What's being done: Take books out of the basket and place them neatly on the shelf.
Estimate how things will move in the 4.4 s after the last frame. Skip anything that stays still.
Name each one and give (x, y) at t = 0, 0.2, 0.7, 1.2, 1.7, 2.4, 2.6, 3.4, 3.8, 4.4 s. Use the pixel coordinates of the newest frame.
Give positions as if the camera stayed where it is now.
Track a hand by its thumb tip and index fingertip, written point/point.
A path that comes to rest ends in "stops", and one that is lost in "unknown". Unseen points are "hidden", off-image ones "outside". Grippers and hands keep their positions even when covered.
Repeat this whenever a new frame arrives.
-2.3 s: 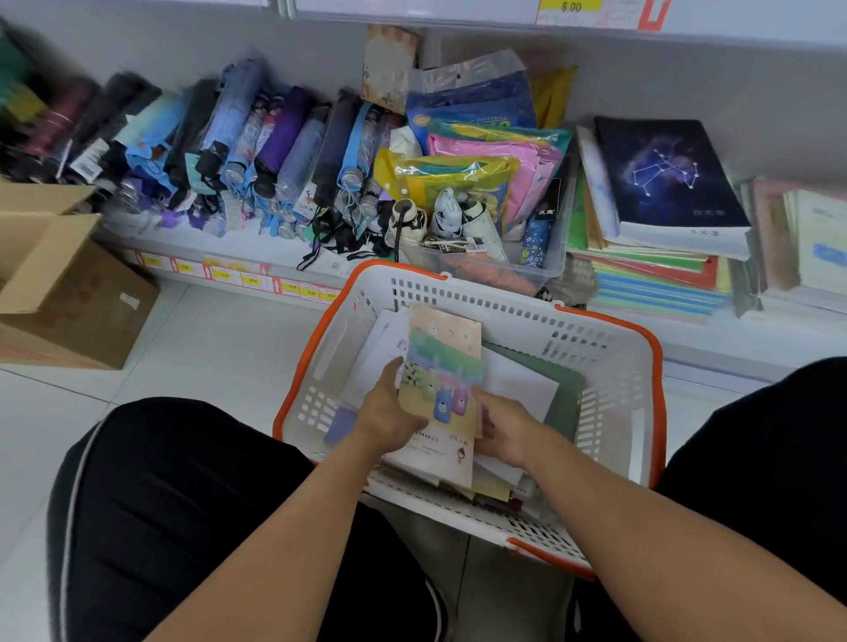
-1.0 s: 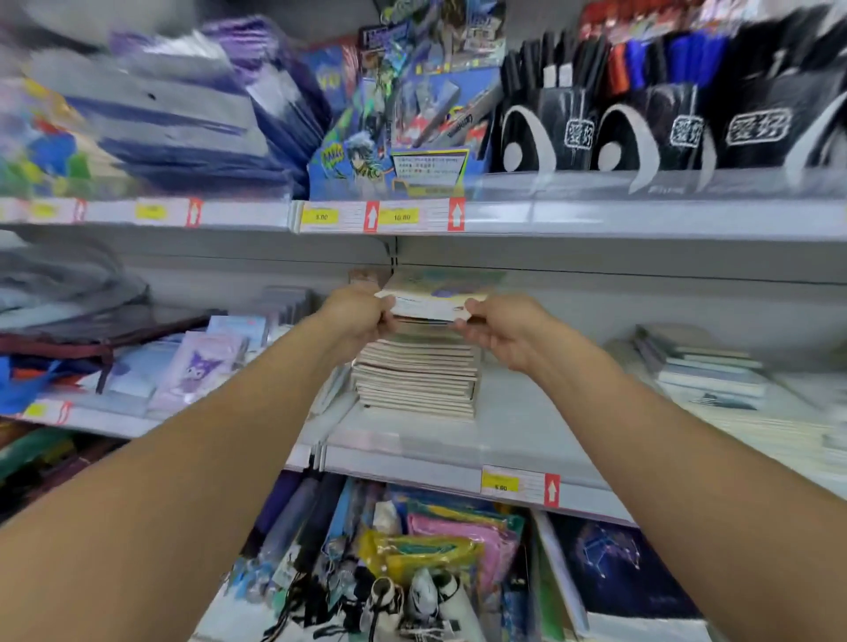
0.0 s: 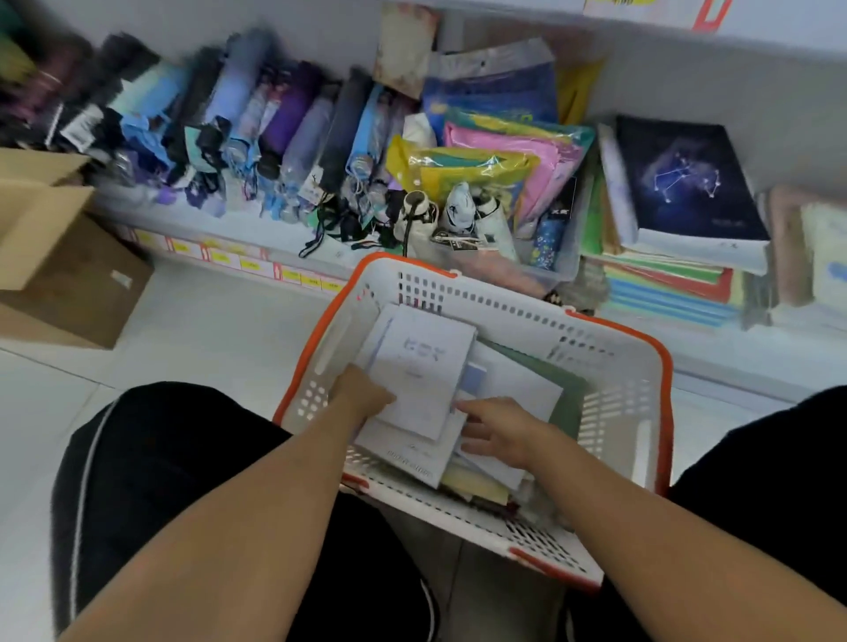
small white notebook with handwritten title: (420, 371) (443, 380) (458, 385) (389, 350) (391, 359) (401, 356) (398, 367) (395, 385) (413, 374) (333, 378)
white notebook with blue band: (470, 380) (467, 383) (462, 389) (458, 395) (459, 399) (462, 385) (454, 383) (449, 358) (473, 343) (430, 371)
left hand: (402, 397)/(367, 379) (421, 420)/(403, 404) (441, 397)/(420, 397) (366, 356)/(356, 337) (364, 357)/(376, 309) (369, 364)/(384, 342) (368, 370)/(382, 348) (366, 395)/(373, 367) (378, 387)/(391, 360) (300, 390)/(289, 347)
right hand: (451, 406)/(453, 410) (470, 400)/(482, 406) (507, 403)/(503, 403) (484, 410)/(492, 424) (463, 422)/(463, 425) (464, 400)/(471, 393) (458, 390)/(460, 390) (424, 378)/(418, 398) (441, 363)/(433, 374) (447, 354)/(441, 356)

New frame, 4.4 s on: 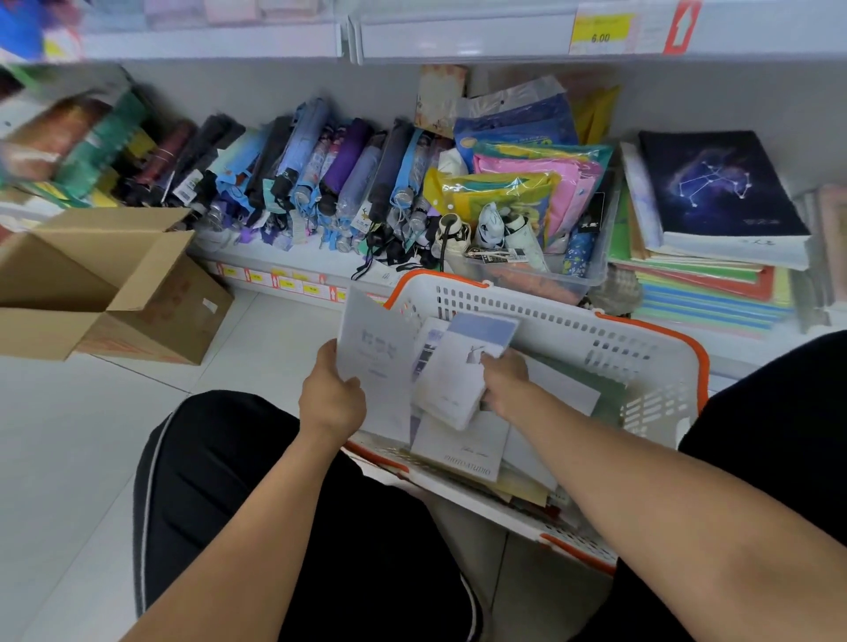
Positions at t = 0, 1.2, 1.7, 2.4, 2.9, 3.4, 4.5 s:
small white notebook with handwritten title: (376, 365) outside outside hidden hidden hidden hidden
white notebook with blue band: (463, 368) outside outside hidden hidden hidden hidden
white Philosophy notebook with blue band: (463, 441) hidden hidden (456, 397) (364, 323) (361, 336) hidden
white notebook with purple-framed photos: (426, 351) (426, 351) (426, 351) (426, 351) (430, 354) (427, 354) outside
left hand: (349, 379)/(341, 344) outside outside (458, 405)/(440, 399) (362, 333)/(348, 318) (363, 342)/(347, 327) outside
right hand: (481, 355)/(475, 357) outside outside (489, 395)/(489, 405) (444, 368)/(449, 372) (447, 347)/(451, 344) outside

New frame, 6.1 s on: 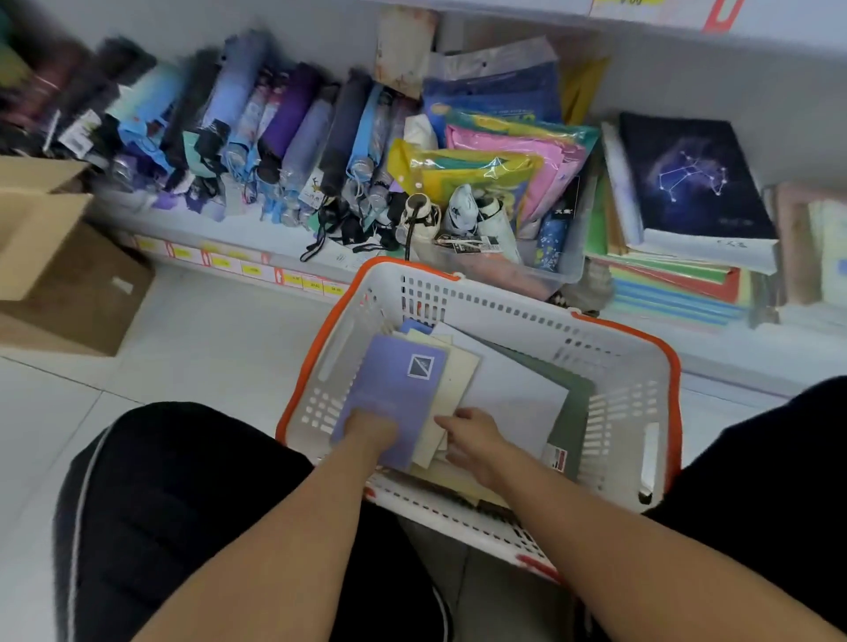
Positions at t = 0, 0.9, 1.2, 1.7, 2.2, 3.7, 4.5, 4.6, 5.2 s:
purple notebook with stamp emblem: (392, 397) (427, 387) (469, 386) (462, 395) (399, 348) (360, 365) (335, 447) stops
cream sketch-cover notebook: (447, 390) (447, 390) (447, 390) (447, 390) (447, 390) (444, 329) (334, 354) (329, 354) (322, 337)
cream sketch-cover notebook: hidden hidden hidden hidden (416, 487) (416, 487) (412, 421) (406, 420) (400, 402)
left hand: (379, 421)/(365, 424) (427, 414)/(393, 406) (436, 422)/(440, 401) (401, 396)/(405, 396) (353, 306)/(387, 332) (352, 354)/(348, 323) (313, 354)/(269, 297) (308, 354)/(266, 294) (304, 355)/(265, 292)
right hand: (434, 418)/(441, 420) (456, 399)/(452, 410) (494, 378)/(486, 407) (538, 354)/(487, 379) (431, 369)/(415, 341) (485, 314)/(472, 301) (440, 424)/(460, 428) (427, 427)/(443, 432) (401, 412)/(401, 417)

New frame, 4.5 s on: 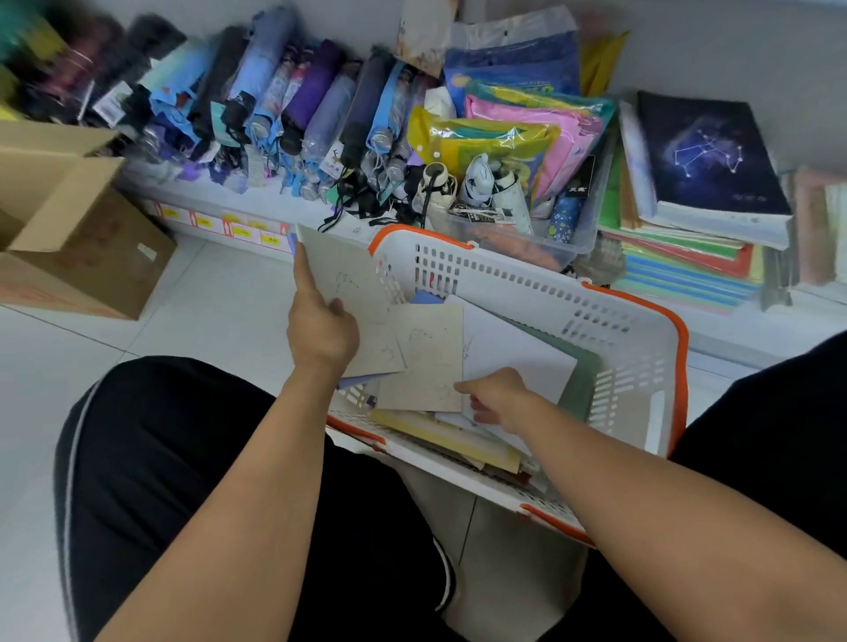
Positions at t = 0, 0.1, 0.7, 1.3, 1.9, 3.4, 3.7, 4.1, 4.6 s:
purple notebook with stamp emblem: (352, 380) (349, 381) (345, 381) (333, 295) outside outside outside hidden hidden
cream sketch-cover notebook: (352, 304) (347, 303) (339, 287) (305, 212) outside outside outside hidden hidden
cream sketch-cover notebook: (426, 357) (420, 357) (415, 341) hidden hidden hidden hidden hidden hidden
large white notebook: (513, 360) (513, 360) (513, 360) (513, 360) (513, 360) (513, 360) (513, 360) (513, 360) (481, 365)
left hand: (332, 303)/(293, 245) (327, 303)/(290, 242) (323, 304)/(289, 238) (261, 185)/(209, 140) outside outside outside outside (438, 389)/(429, 389)
right hand: (449, 385)/(469, 391) (437, 387)/(452, 394) (413, 372)/(411, 378) (549, 106)/(524, 132) unknown

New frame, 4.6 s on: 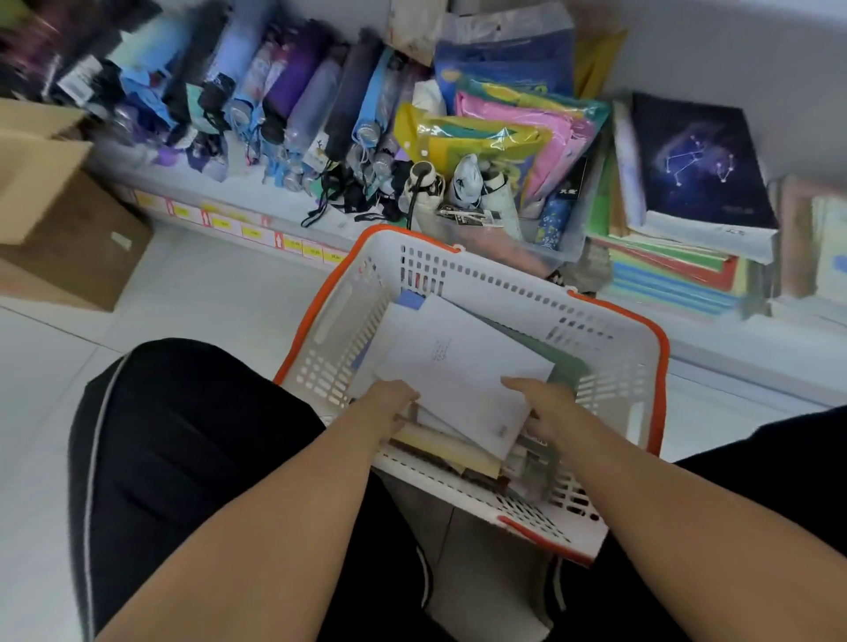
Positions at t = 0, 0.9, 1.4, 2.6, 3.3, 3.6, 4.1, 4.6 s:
large white notebook: (463, 372) (373, 336) (328, 326) outside outside outside hidden hidden
pale blue landscape notebook: (381, 351) (465, 370) (578, 247) outside outside outside hidden hidden
dark green notebook: (559, 363) (559, 363) (559, 363) (559, 363) (559, 363) (559, 363) (492, 370) (480, 363)
left hand: (419, 395)/(410, 393) (360, 345)/(326, 279) (312, 334)/(302, 292) outside outside outside (441, 400)/(427, 393) (437, 375)/(431, 393)
right hand: (494, 377)/(517, 388) (464, 413)/(476, 424) (621, 210)/(631, 219) outside outside outside (489, 421)/(524, 381) (519, 393)/(536, 393)

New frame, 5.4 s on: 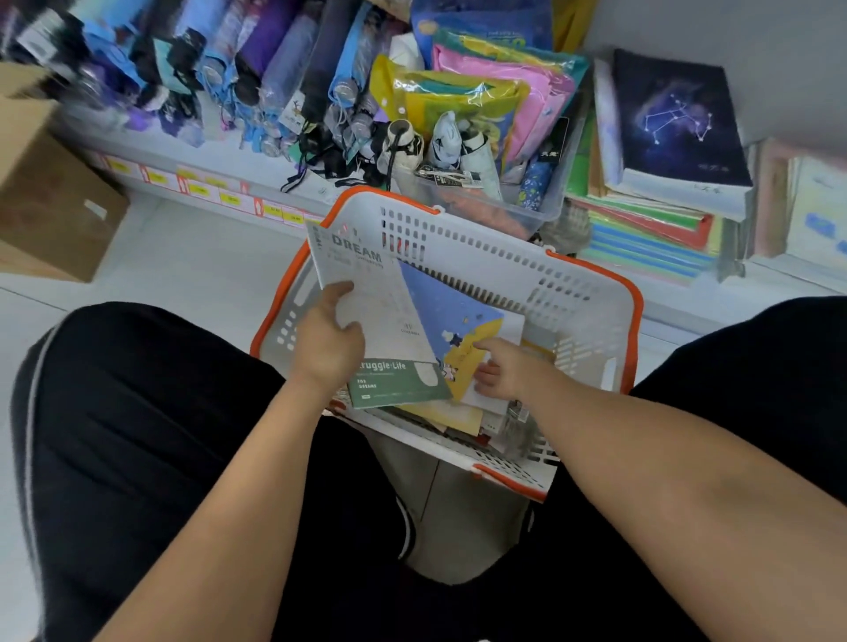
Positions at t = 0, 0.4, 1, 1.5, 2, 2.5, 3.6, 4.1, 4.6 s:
dark green notebook: (400, 383) (378, 387) (386, 266) hidden hidden hidden hidden hidden hidden
white DREAM notebook: (371, 298) (359, 305) (350, 114) outside hidden outside outside hidden hidden
blue and yellow astronaut notebook: (450, 331) (439, 292) (747, 49) (575, 44) outside outside outside hidden hidden
white notebook with small print: (503, 357) (503, 357) (503, 357) (503, 357) (503, 357) (503, 357) (503, 357) (438, 326) (453, 345)
left hand: (350, 322)/(349, 281) (322, 324)/(319, 287) (290, 172)/(301, 121) (478, 20)/outside outside outside outside (405, 342)/(382, 347) (399, 336)/(380, 350)
right hand: (472, 349)/(479, 363) (449, 293)/(446, 287) (841, 56)/outside (680, 109)/(664, 83) outside outside outside (479, 348)/(486, 353) (495, 390)/(502, 387)

